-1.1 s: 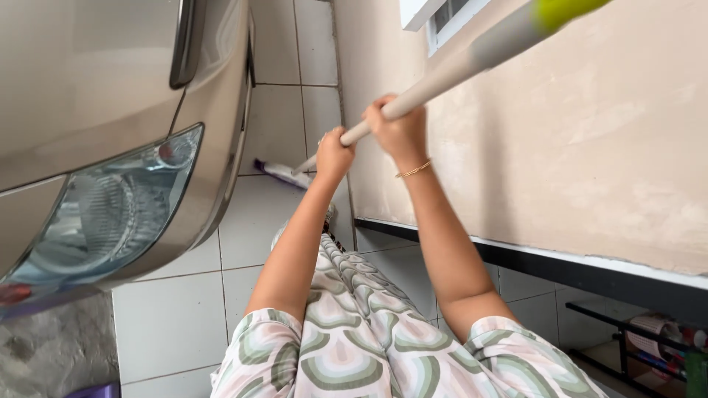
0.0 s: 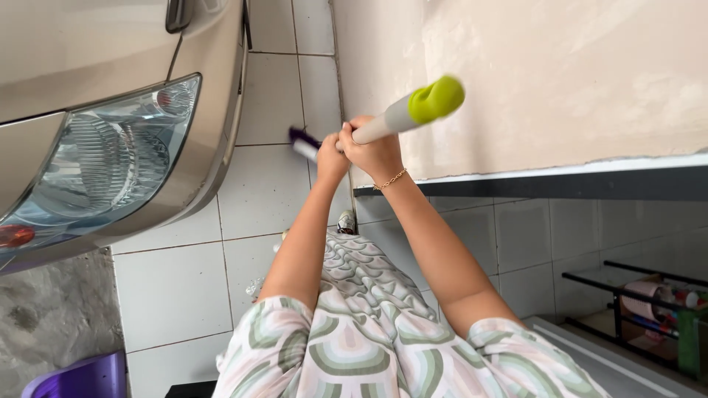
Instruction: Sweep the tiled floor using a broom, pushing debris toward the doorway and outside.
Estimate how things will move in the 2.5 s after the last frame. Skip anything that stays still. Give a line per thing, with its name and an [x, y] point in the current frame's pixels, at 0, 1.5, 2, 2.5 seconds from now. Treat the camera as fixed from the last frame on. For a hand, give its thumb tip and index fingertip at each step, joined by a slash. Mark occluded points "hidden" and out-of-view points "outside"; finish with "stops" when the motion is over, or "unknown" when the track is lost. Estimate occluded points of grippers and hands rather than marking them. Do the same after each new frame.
broom with beige handle and purple bristles: [360, 135] [256, 176] [181, 201] [84, 217]
left hand: [346, 140]/[343, 136] [245, 197]/[244, 198] [197, 225]/[195, 226] [137, 226]/[141, 226]
right hand: [343, 123]/[349, 129] [212, 188]/[226, 199] [124, 241]/[140, 246] [37, 271]/[61, 257]

